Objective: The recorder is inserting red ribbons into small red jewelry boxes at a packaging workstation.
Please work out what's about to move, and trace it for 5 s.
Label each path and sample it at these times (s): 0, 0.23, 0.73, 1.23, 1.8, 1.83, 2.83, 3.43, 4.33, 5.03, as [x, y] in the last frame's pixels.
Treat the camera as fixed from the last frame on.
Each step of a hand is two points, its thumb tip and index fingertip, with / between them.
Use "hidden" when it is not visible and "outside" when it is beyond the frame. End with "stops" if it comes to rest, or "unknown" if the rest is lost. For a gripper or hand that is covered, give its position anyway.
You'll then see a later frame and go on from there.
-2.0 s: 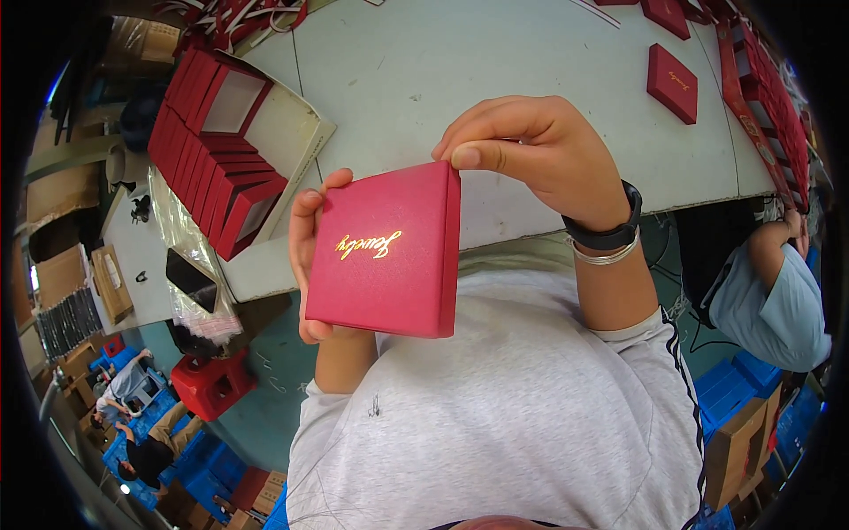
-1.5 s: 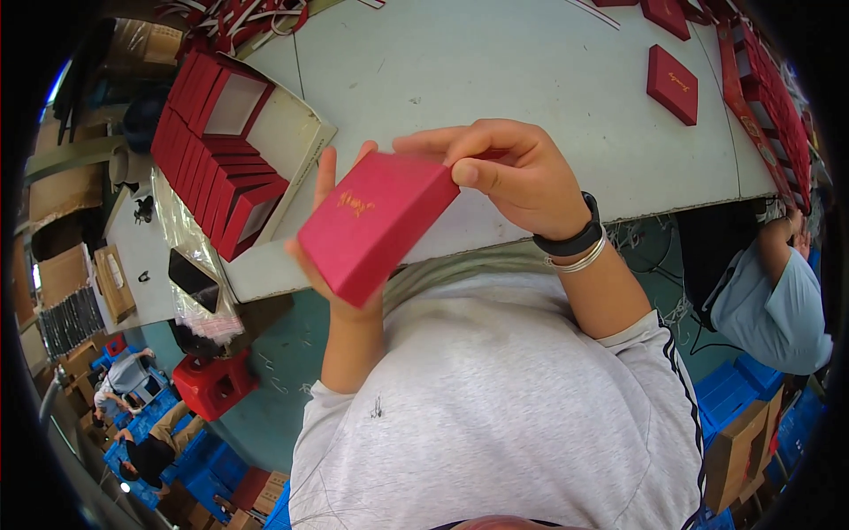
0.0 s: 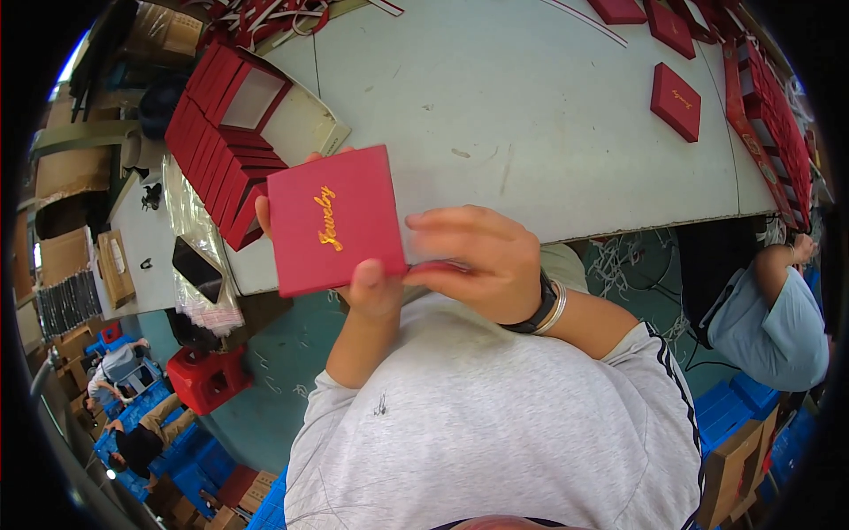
red jewelry box lid: [336, 220] [316, 209] [340, 221] [345, 241] [345, 251] [343, 252] [354, 98] [239, 103] [255, 102] [255, 102]
red ribbon strip: [402, 274] [387, 274] [426, 298] [437, 302] [412, 278] [410, 279] hidden hidden hidden hidden
left hand: [347, 264]/[263, 191] [284, 260]/[271, 179] [316, 284]/[295, 170] [366, 321]/[283, 188] [366, 368]/[278, 204] [364, 367]/[277, 205] [275, 251]/[314, 216] [278, 259]/[297, 252] [287, 255]/[303, 251] [305, 247]/[308, 245]
right hand: [419, 276]/[424, 234] [405, 291]/[430, 147] [380, 320]/[375, 170] [412, 342]/[388, 286] [415, 315]/[391, 302] [412, 310]/[391, 303] [392, 103]/[376, 82] [235, 90]/[247, 96] [303, 78]/[306, 82] outside

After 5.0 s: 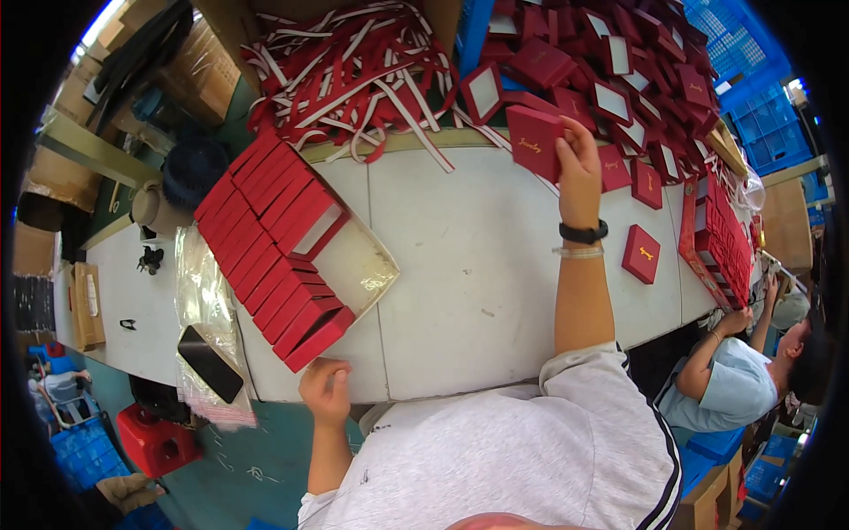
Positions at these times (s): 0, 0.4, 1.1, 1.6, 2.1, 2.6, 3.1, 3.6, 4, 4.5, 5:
red jewelry box lid: [536, 142] [499, 279] [429, 347] [431, 349] [438, 368] [419, 367] [427, 339] [412, 371] [423, 380] [430, 381] [328, 412]
red ribbon strip: hidden hidden [418, 123] [428, 137] [427, 106] [406, 140] [519, 328] [519, 342] [508, 346] [509, 343] [424, 448]
left hand: [342, 369]/[342, 366] [401, 361]/[414, 341] [453, 383]/[429, 355] [451, 380]/[448, 367] [452, 386]/[450, 377] [432, 384]/[431, 373] [447, 352]/[441, 338] [424, 374]/[420, 371] [444, 392]/[443, 390] [449, 393]/[450, 390] [335, 426]/[332, 421]
right hand: [561, 139]/[557, 119] [551, 247]/[526, 228] [448, 160]/[459, 148] [461, 162]/[462, 160] [429, 143]/[434, 139] [397, 137]/[410, 138] [496, 328]/[503, 323] [499, 340]/[507, 332] [468, 399]/[468, 390] [478, 386]/[478, 379] [623, 420]/[625, 421]

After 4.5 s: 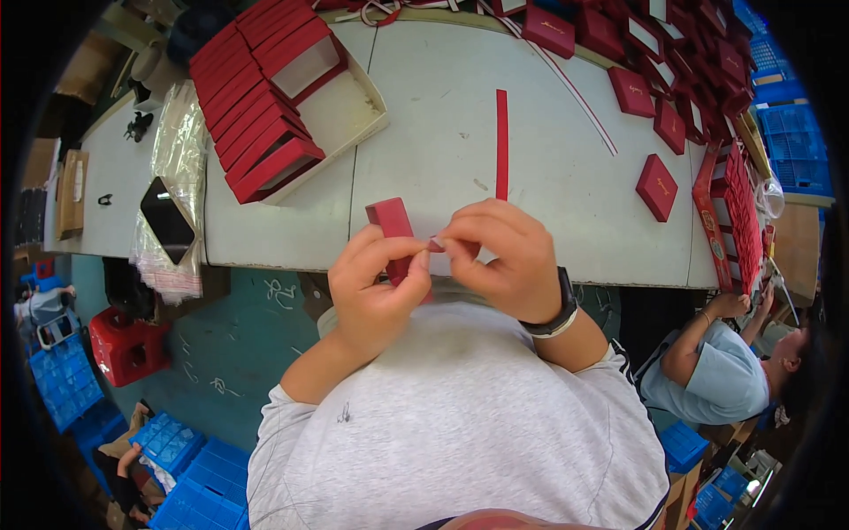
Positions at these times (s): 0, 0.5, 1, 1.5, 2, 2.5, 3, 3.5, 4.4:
red jewelry box lid: [395, 238] [247, 197] [260, 220] [304, 236] [326, 241] [327, 232] [224, 233] [217, 225] [236, 210]
red ribbon strip: [501, 172] [360, 288] [340, 267] [364, 319] [385, 317] [398, 313] [369, 265] [364, 311] [383, 240]
left hand: [417, 256]/[418, 248] [251, 235]/[249, 228] [308, 302]/[288, 284] [277, 275]/[297, 219] [331, 304]/[351, 234] [374, 275]/[371, 245] [248, 255]/[213, 237] [229, 252]/[193, 231] [239, 268]/[204, 246]
right hand: [455, 246]/[455, 232] [602, 385]/[605, 386] [509, 283]/[480, 239] [386, 339]/[390, 334] [390, 293]/[402, 293] [395, 286]/[405, 288] [395, 282]/[405, 284] [464, 363]/[479, 351] [469, 238]/[486, 242]

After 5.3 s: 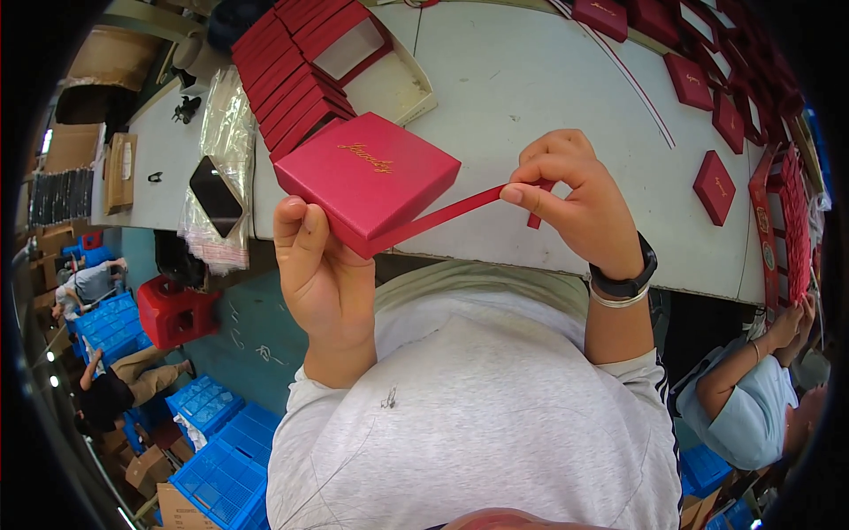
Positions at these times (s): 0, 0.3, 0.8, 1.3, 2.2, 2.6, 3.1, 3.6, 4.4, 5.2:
red jewelry box lid: [367, 179] [401, 186] [445, 207] [426, 185] [288, 207] [287, 205] [281, 195] [311, 189] [337, 192] [297, 205]
red ribbon strip: [444, 215] [486, 195] [525, 228] [487, 240] [384, 248] [380, 222] [390, 233] [387, 203] [422, 196] [383, 221]
left hand: [299, 223]/[278, 212] [313, 212]/[295, 196] [343, 206]/[336, 183] [405, 234]/[362, 141] [298, 285]/[194, 183] [308, 235]/[205, 183] [291, 193]/[221, 178] [282, 216]/[255, 169] [273, 241]/[283, 163] [201, 244]/[284, 149]
right hand: [506, 197]/[517, 193] [508, 193]/[520, 189] [519, 227]/[521, 220] [489, 251]/[491, 228] [443, 282]/[434, 236] [412, 260]/[416, 212] [457, 252]/[471, 249] [453, 193]/[461, 190] [455, 191]/[462, 190] [506, 187]/[493, 188]

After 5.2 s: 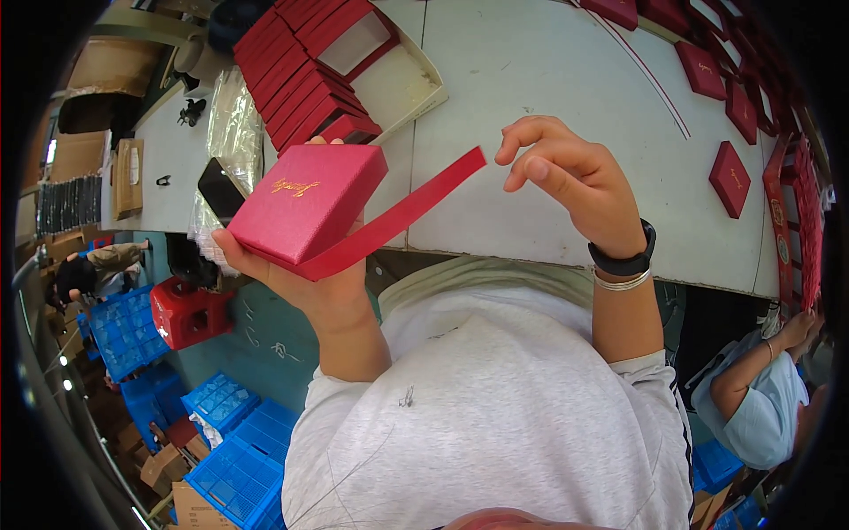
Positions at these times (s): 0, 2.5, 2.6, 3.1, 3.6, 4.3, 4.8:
red jewelry box lid: [308, 205] [394, 202] [393, 199] [420, 209] [431, 216] [404, 209] [403, 210]
red ribbon strip: [398, 219] [462, 219] [459, 221] [471, 227] [466, 231] [452, 208] [434, 214]
left hand: [210, 249]/[292, 148] [324, 173]/[377, 143] [335, 174]/[377, 147] [378, 176]/[412, 163] [393, 177]/[427, 173] [345, 185]/[387, 168] [342, 185]/[378, 170]
right hand: [525, 183]/[511, 183] [479, 201]/[487, 191] [482, 202]/[490, 191] [491, 209]/[496, 197] [474, 217]/[479, 202] [458, 234]/[448, 178] [463, 254]/[456, 188]

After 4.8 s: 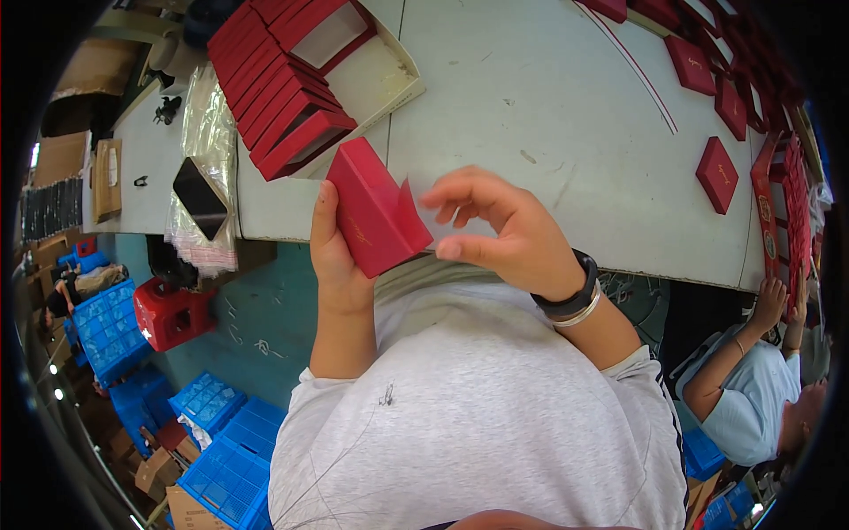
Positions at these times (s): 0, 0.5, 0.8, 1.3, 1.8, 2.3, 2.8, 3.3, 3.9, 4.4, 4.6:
red jewelry box lid: [377, 208] [398, 235] [395, 240] [398, 223] [355, 26] [334, 34] [342, 35] [341, 46] stops
red ribbon strip: [409, 212] [427, 250] [427, 248] hidden hidden hidden hidden hidden hidden hidden hidden
red jewelry box lid: [604, 7] [604, 7] [604, 7] [604, 7] [604, 7] [604, 7] [604, 7] [604, 7] [604, 7] outside [523, 49]
left hand: [313, 184]/[350, 166] [343, 208]/[376, 184] [346, 223]/[366, 204] [351, 198]/[372, 183] [308, 214]/[313, 208] [292, 193]/[248, 175] [327, 155]/[312, 149] [307, 147]/[287, 131] [294, 155]/[281, 134] [373, 197]/[355, 165] [489, 184]/[475, 123]
right hand: [437, 256]/[431, 186] [434, 276]/[451, 283] [429, 261]/[467, 281] [444, 219]/[438, 241] [371, 14]/[369, 30] [332, 35]/[337, 47] [337, 33]/[340, 51] [353, 136]/[337, 104] [491, 10]/outside [543, 48]/outside [481, 152]/[554, 49]

